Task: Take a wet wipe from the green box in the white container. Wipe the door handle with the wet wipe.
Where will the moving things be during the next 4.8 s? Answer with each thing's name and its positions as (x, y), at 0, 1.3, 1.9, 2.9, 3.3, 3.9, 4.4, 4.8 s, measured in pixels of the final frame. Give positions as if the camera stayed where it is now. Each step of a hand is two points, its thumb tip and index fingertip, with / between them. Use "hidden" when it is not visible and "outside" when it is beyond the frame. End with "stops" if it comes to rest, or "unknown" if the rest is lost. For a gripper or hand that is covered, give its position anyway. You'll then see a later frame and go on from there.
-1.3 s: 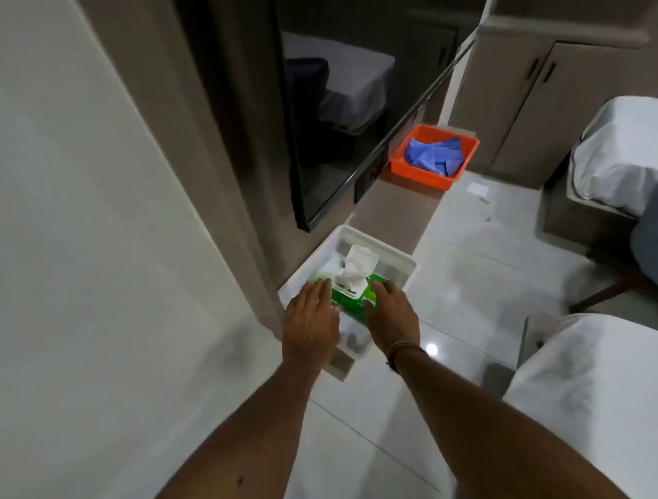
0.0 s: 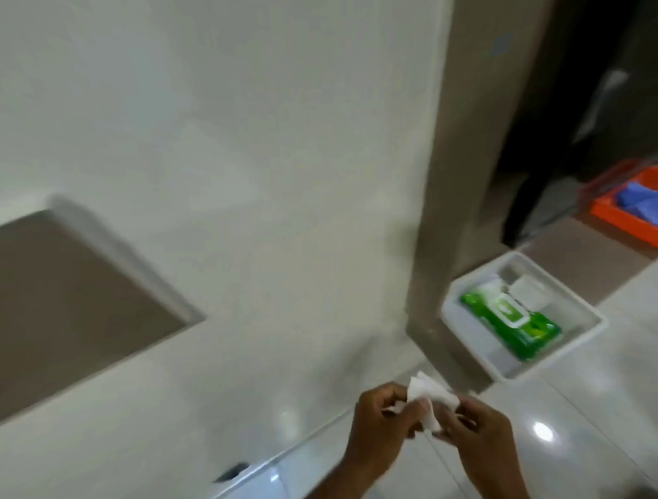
white wet wipe: (430, 397) outside outside outside outside outside outside outside
left hand: (419, 411)/(418, 415) outside outside outside outside outside outside outside
right hand: (423, 422)/(419, 413) outside outside outside outside outside outside outside

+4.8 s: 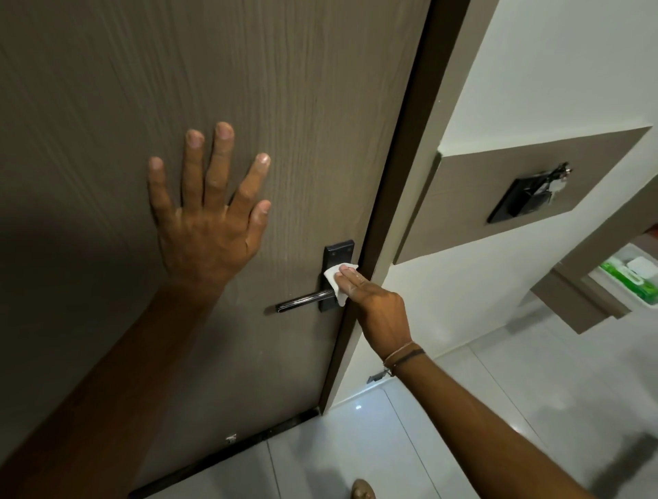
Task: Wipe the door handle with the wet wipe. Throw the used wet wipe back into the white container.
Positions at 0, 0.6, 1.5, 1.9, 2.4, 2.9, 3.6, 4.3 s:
white wet wipe: (339, 281) (346, 283) (281, 306) (307, 303) (287, 309) (297, 301) (527, 329) outside
left hand: (253, 194)/(240, 148) (250, 195)/(238, 148) (251, 194)/(239, 146) (259, 195)/(245, 149) (255, 194)/(242, 147) (254, 196)/(244, 150) (563, 320)/(562, 292) (647, 279)/(646, 273)
right hand: (351, 307)/(341, 274) (345, 296)/(348, 271) (296, 313)/(278, 296) (313, 297)/(301, 284) (306, 314)/(288, 295) (313, 305)/(296, 288) (535, 312)/(529, 305) outside

